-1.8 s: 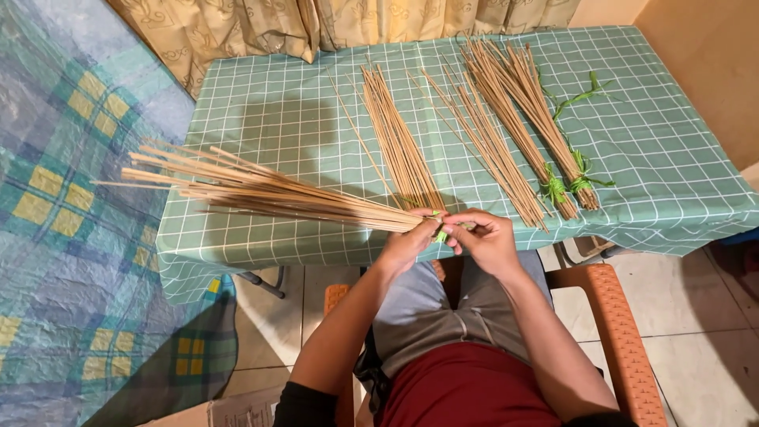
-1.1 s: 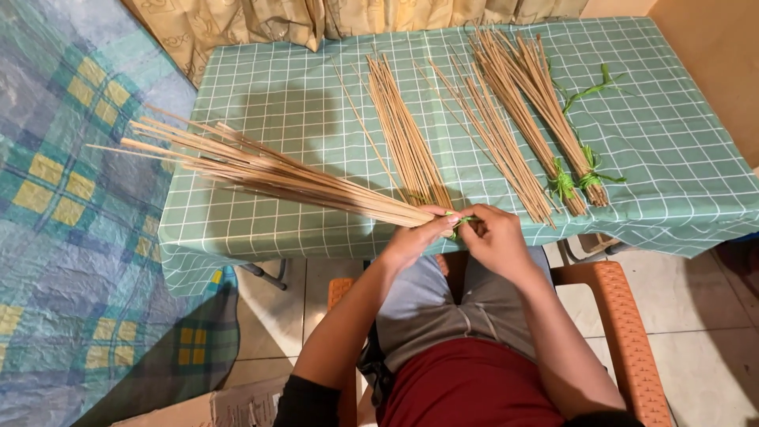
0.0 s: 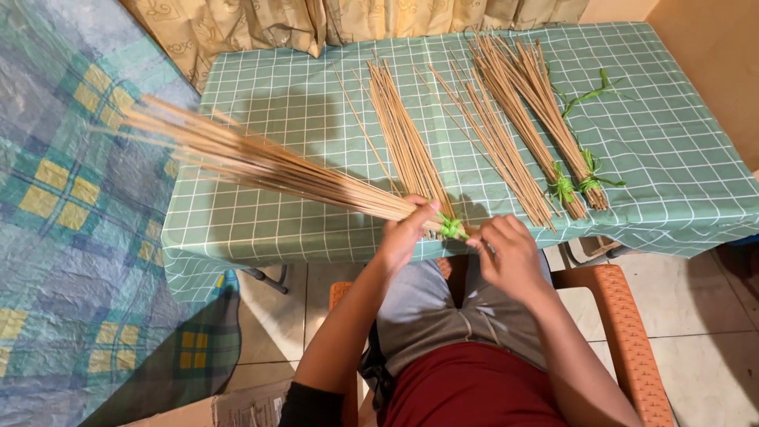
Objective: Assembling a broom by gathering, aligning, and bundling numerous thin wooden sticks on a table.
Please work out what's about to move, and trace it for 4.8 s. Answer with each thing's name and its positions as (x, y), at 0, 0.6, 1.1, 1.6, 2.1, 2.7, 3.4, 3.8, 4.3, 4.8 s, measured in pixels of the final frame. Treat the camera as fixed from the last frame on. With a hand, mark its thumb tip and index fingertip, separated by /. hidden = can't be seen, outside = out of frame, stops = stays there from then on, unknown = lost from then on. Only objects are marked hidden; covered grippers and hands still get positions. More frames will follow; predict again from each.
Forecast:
stick bundle tied with green string: (296, 176) (373, 135) (543, 103) (537, 116) (532, 120) stops
small pile of loose thin sticks: (503, 152) (503, 152) (503, 152) (503, 152) (495, 131) (505, 128) (467, 146) (474, 149) stops
left hand: (441, 201)/(436, 203) (471, 233)/(463, 210) (437, 208)/(435, 207) (427, 207)/(423, 214) (429, 202)/(424, 212) (448, 193)/(444, 204) (420, 171)/(428, 185) (434, 174)/(441, 174) (429, 175)/(430, 168) (431, 178)/(432, 172)
right hand: (468, 240)/(478, 246) (459, 243)/(463, 210) (582, 169)/(582, 143) (546, 178)/(549, 168) (520, 198)/(523, 181) (530, 179)/(537, 153) (501, 179)/(502, 182) (444, 212)/(440, 216) (485, 206)/(492, 204) (513, 193)/(515, 192)

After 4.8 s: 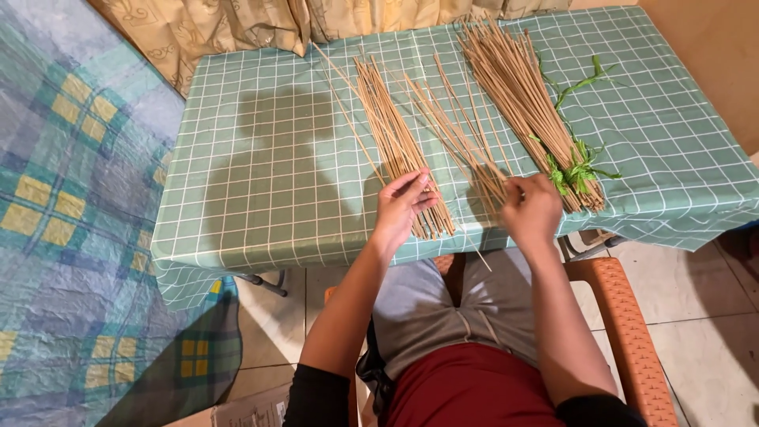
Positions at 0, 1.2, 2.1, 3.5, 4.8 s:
untied bunch of thin sticks: (397, 154) (367, 172) (404, 172) (402, 130) (397, 133)
left hand: (424, 177)/(425, 170) (402, 167)/(401, 167) (403, 170)/(403, 166) (414, 176)/(416, 163) (403, 177)/(421, 173)
right hand: (510, 188)/(511, 187) (525, 173)/(530, 163) (480, 222)/(475, 228) (483, 208)/(486, 208) (428, 228)/(427, 216)

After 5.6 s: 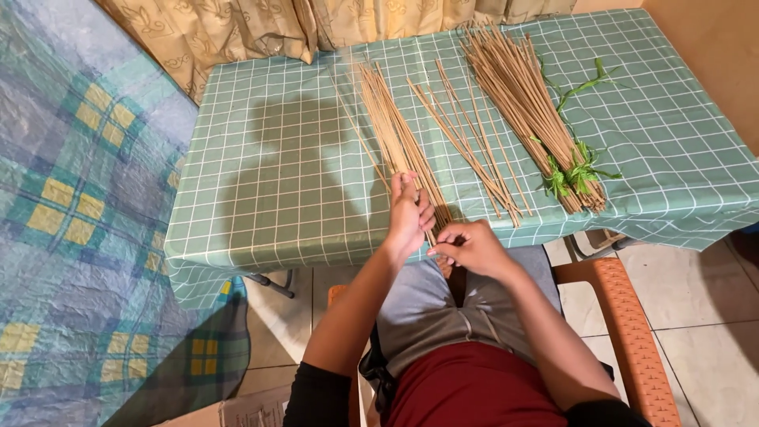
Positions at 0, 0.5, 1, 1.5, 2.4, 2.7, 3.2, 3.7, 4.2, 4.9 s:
untied bunch of thin sticks: (391, 148) (410, 142) (416, 133) (407, 126) (402, 125) (406, 123) (407, 122) (406, 126) (371, 132) (359, 144)
left hand: (401, 176)/(415, 175) (411, 176)/(423, 181) (412, 175)/(429, 179) (414, 174)/(435, 174) (404, 170)/(433, 175) (410, 172)/(435, 176) (409, 174)/(433, 181) (411, 173)/(431, 181) (405, 174)/(422, 182) (380, 177)/(401, 188)
right hand: (431, 250)/(435, 244) (485, 208)/(497, 201) (510, 197)/(513, 202) (433, 233)/(434, 196) (498, 206)/(505, 201) (511, 206)/(518, 200) (513, 203)/(517, 202) (545, 184)/(544, 187) (424, 249)/(426, 245) (441, 254)/(431, 219)

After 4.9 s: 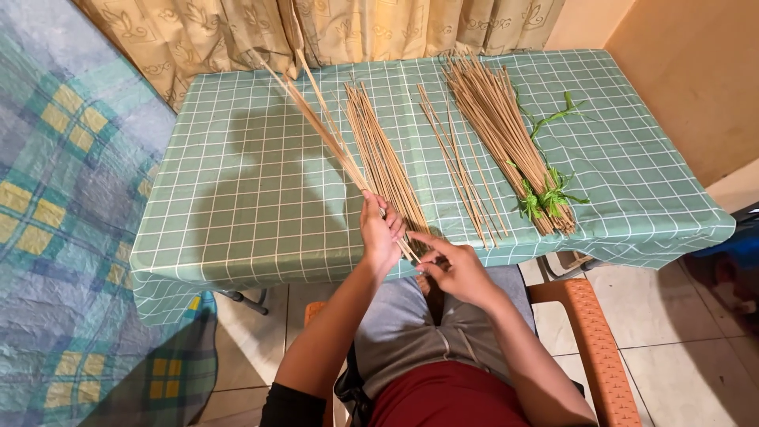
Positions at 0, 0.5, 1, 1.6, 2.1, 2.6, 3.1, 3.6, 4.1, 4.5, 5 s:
untied bunch of thin sticks: (342, 160) (357, 153) (374, 151) (376, 153) (362, 147) (365, 153) (365, 151) (370, 153) (371, 148) (373, 160) (388, 161)
left hand: (361, 193)/(382, 205) (373, 195)/(392, 210) (383, 198)/(400, 214) (378, 198)/(407, 202) (401, 194)/(403, 204) (393, 193)/(402, 203) (392, 195)/(401, 205) (394, 191)/(402, 201) (404, 191)/(407, 208) (396, 190)/(404, 207) (404, 196)/(412, 213)
right hand: (420, 273)/(411, 237) (468, 231)/(483, 227) (501, 225)/(503, 228) (459, 227)/(453, 228) (410, 251)/(410, 242) (474, 218)/(479, 212) (493, 226)/(491, 210) (506, 216)/(505, 195) (409, 250)/(423, 240) (444, 232)/(446, 241) (473, 221)/(483, 215)

